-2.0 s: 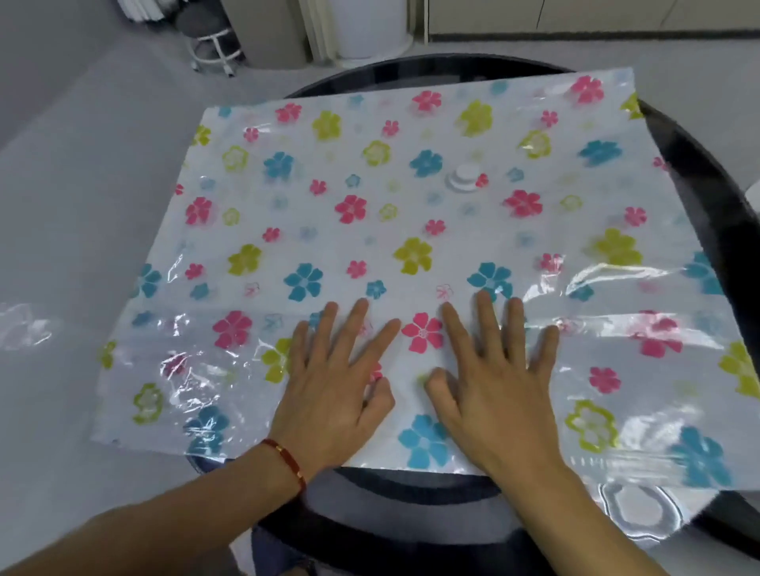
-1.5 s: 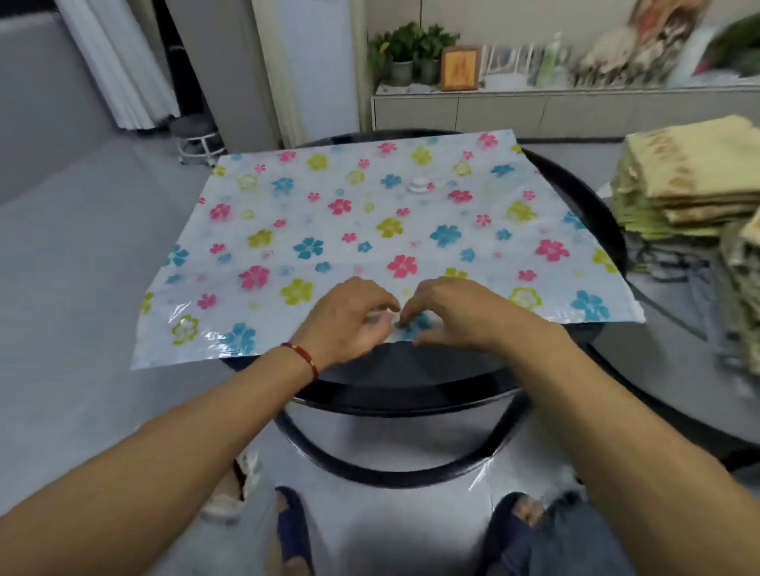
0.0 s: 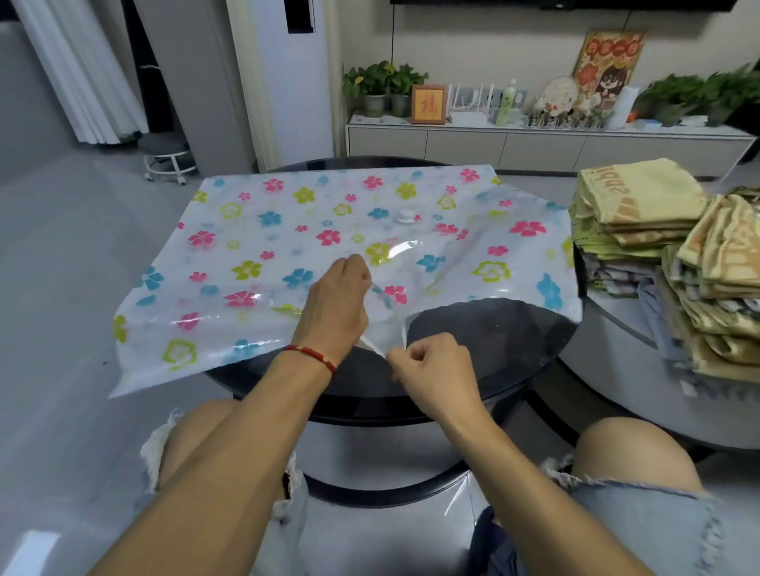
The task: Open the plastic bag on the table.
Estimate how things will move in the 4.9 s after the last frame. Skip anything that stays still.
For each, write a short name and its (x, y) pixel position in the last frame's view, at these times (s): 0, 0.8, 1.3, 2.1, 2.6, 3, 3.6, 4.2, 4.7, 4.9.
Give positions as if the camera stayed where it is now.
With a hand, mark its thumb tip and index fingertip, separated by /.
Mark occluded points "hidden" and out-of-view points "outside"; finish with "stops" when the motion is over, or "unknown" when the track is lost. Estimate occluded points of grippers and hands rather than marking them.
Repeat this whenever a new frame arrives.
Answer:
floral plastic storage bag: (362, 252) (358, 251) (360, 255) (359, 255) (372, 256) (375, 255) (375, 264) (377, 265) (402, 263) (405, 259)
left hand: (351, 290)/(364, 281) (386, 346)/(398, 273) (383, 339)/(378, 253) (379, 344)/(362, 247) (372, 319)/(393, 259) (304, 281)/(320, 277) (297, 326)/(314, 321) (253, 331)/(283, 327) (245, 263)/(267, 234) (265, 268)/(282, 259)
right hand: (398, 359)/(412, 386) (423, 344)/(412, 324) (461, 356)/(457, 324) (529, 324)/(553, 264) (393, 360)/(385, 326) (399, 362)/(387, 369) (342, 361)/(328, 362) (333, 364)/(318, 373) (319, 387)/(319, 410) (282, 368)/(280, 352)

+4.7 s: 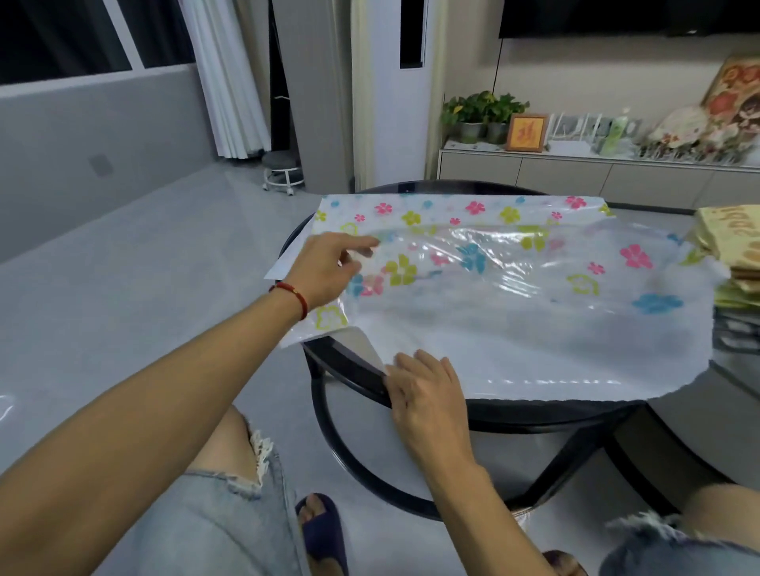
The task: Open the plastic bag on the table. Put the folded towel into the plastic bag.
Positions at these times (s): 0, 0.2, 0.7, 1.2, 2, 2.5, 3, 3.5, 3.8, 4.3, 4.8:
floral plastic storage bag: (493, 279) (496, 276) (495, 280) (486, 275) (461, 278) (482, 284) (478, 291) (461, 282) (487, 274) (489, 269) (486, 280)
yellow towel with orange lettering: outside outside outside outside outside outside outside outside (584, 257) (557, 227) (608, 225)
left hand: (355, 263)/(376, 241) (372, 269)/(387, 262) (320, 245)/(344, 237) (423, 284)/(459, 262) (501, 274)/(517, 223) (554, 289)/(567, 215) (548, 300)/(568, 223) (539, 287)/(571, 201) (549, 266)/(587, 173) (543, 261)/(589, 170) (558, 265)/(590, 179)
right hand: (402, 379)/(400, 399) (374, 356)/(373, 342) (391, 387)/(377, 401) (376, 392)/(387, 345) (510, 351)/(509, 320) outside outside (702, 311)/(658, 297) (558, 276)/(565, 263) (550, 251)/(557, 246) (640, 309)/(626, 312)

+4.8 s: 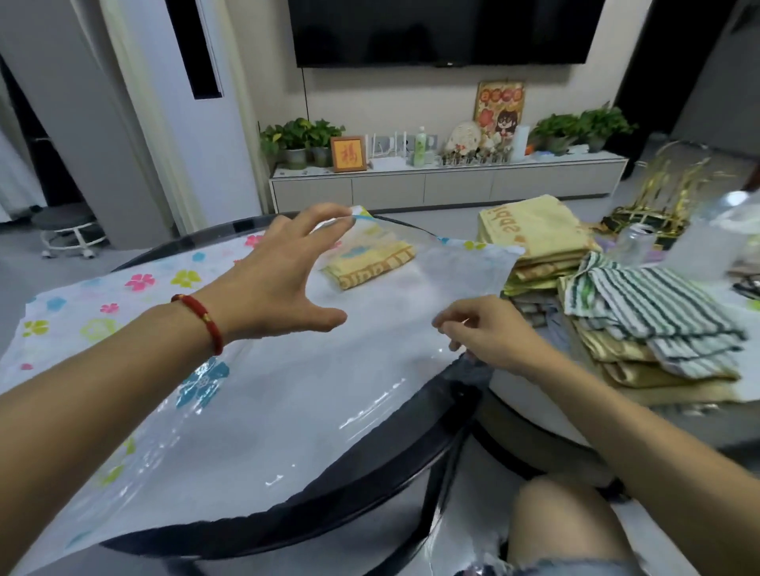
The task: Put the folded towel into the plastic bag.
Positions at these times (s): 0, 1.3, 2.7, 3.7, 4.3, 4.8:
floral plastic storage bag: (273, 356) (280, 356) (267, 311) (273, 351) (260, 362) (268, 346)
green and white striped towel: (647, 309) (623, 290) (352, 240) (363, 254) stops
yellow towel with orange lettering: (617, 348) (617, 348) (617, 348) (632, 317) (632, 355) (290, 297)
left hand: (348, 315)/(354, 216) (362, 313)/(360, 220) (330, 237)/(336, 126) (349, 315)/(372, 232) (319, 345)/(349, 229) (307, 305)/(332, 183)
right hand: (447, 326)/(437, 332) (608, 251)/(620, 269) (359, 251)/(364, 240) (670, 319)/(669, 315) (616, 314)/(577, 290) (288, 303)/(285, 286)

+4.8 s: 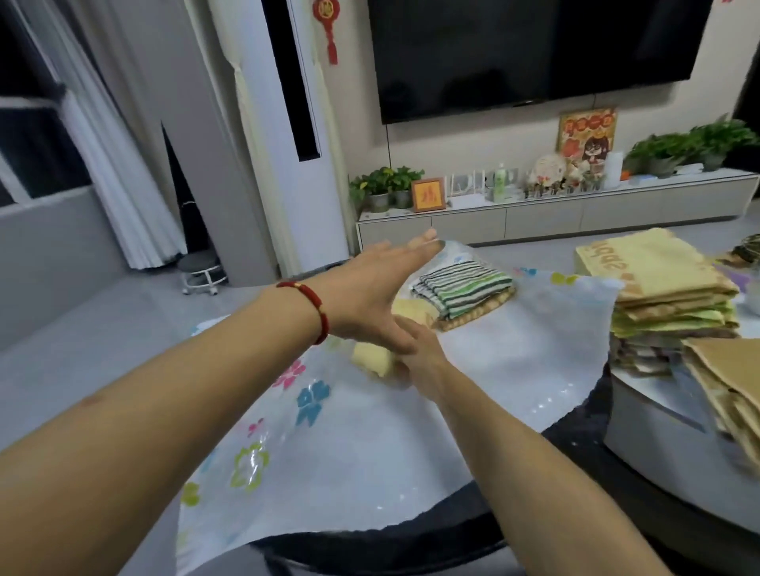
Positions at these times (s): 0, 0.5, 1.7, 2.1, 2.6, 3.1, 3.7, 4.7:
floral plastic storage bag: (386, 380) (379, 381) (385, 399) (370, 397) (382, 383) (375, 373) (374, 409) (390, 407)
yellow towel with orange lettering: (394, 335) (404, 321) (407, 343) stops
tan folded towel: (727, 380) (727, 380) outside (580, 476) (363, 363) (375, 322) hidden hidden
left hand: (419, 345)/(441, 237) (414, 347)/(438, 245) (454, 369)/(477, 301) (356, 442)/(377, 386) (331, 379)/(355, 263) (329, 376)/(350, 270) (417, 407)/(457, 328) (431, 392)/(446, 341)
right hand: (389, 340)/(385, 324) (387, 336)/(391, 320) outside (578, 421)/(544, 373) (382, 341)/(374, 313) (380, 324)/(394, 308) (689, 399)/(673, 401) outside/(744, 350)

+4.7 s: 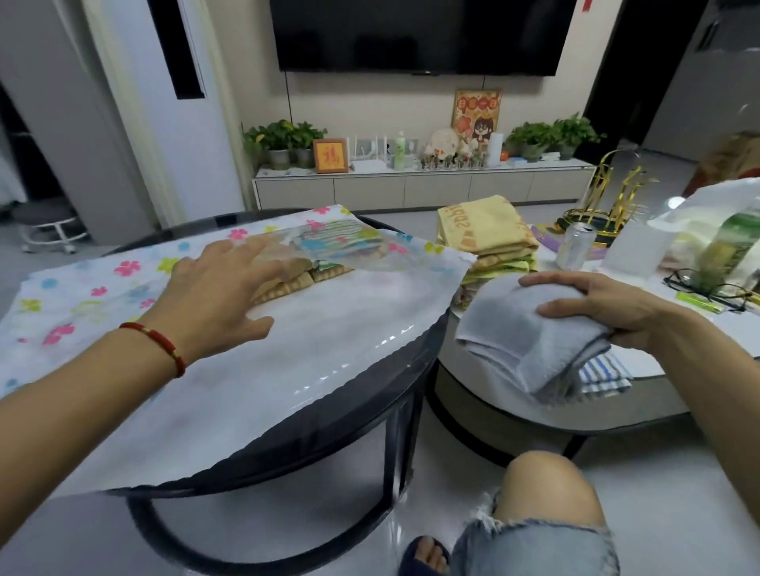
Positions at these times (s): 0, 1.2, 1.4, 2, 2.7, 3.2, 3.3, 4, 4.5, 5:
floral plastic storage bag: (232, 338) (203, 305) (208, 308) (215, 323) (235, 326) (216, 326) (218, 319) (195, 301) (221, 310) (230, 314)
light grey folded towel: (532, 335) (143, 309) (123, 314) (125, 324) stops
blue and white striped towel: (600, 375) (600, 375) (600, 375) (600, 375) (546, 350) (417, 407) (335, 399) (132, 287) (127, 289) (122, 292)
left hand: (274, 323)/(291, 277) (72, 345)/(96, 214) (69, 347)/(93, 223) (203, 347)/(240, 274) (296, 306)/(320, 242) (184, 367)/(208, 286) (155, 362)/(185, 262) (86, 303)/(127, 200) (181, 320)/(208, 248) (327, 334)/(345, 287)
right hand: (537, 307)/(520, 284) (128, 339)/(162, 317) (98, 339)/(103, 333) (313, 372)/(298, 372) (564, 344)/(585, 326) (429, 365)/(410, 347) (363, 365)/(342, 339) (98, 298)/(113, 274) (187, 356)/(172, 352) (503, 247)/(497, 240)

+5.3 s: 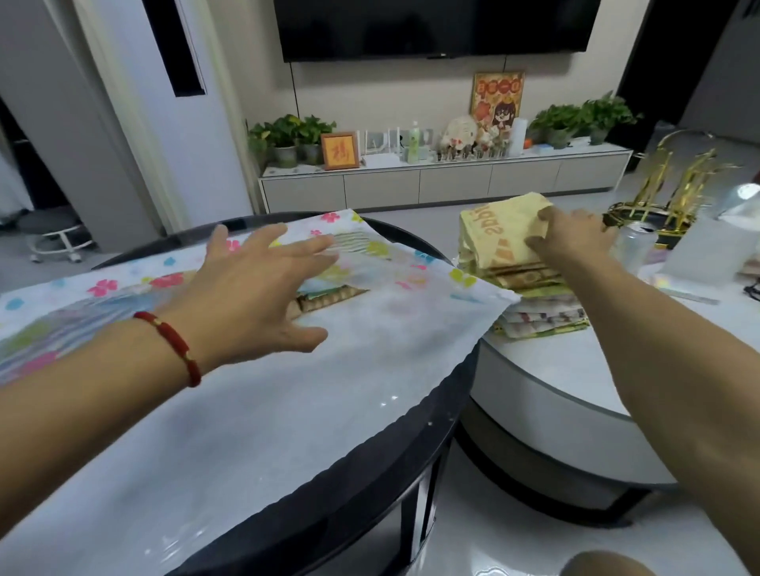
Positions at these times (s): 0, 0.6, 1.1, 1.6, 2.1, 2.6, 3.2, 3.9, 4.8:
floral plastic storage bag: (220, 356) (180, 370) (184, 384) (177, 389) (215, 361) (227, 357) (125, 405) (160, 400) (236, 361)
yellow towel with orange lettering: (508, 232) (584, 263) (359, 322) (374, 319) stops
yellow towel with orange lettering: (522, 276) (522, 276) (522, 276) (522, 276) (522, 276) (521, 243) outside (206, 390) (236, 386)
green and yellow patterned towel: (544, 303) (544, 303) (544, 303) (544, 303) (544, 303) (544, 303) (544, 303) (544, 303) (509, 252)
left hand: (329, 332)/(339, 246) (328, 318)/(330, 212) (321, 289)/(305, 178) (330, 317)/(330, 218) (376, 318)/(384, 269) (363, 308)/(373, 267) (230, 335)/(231, 246) (218, 333)/(229, 241) (333, 297)/(342, 230)
right hand: (528, 237)/(542, 219) (619, 249)/(584, 215) (389, 334)/(390, 303) (375, 349)/(367, 341) (553, 242)/(558, 228) (549, 227)/(550, 204) (463, 401)/(405, 370) (221, 418)/(232, 401) (528, 258)/(546, 248)

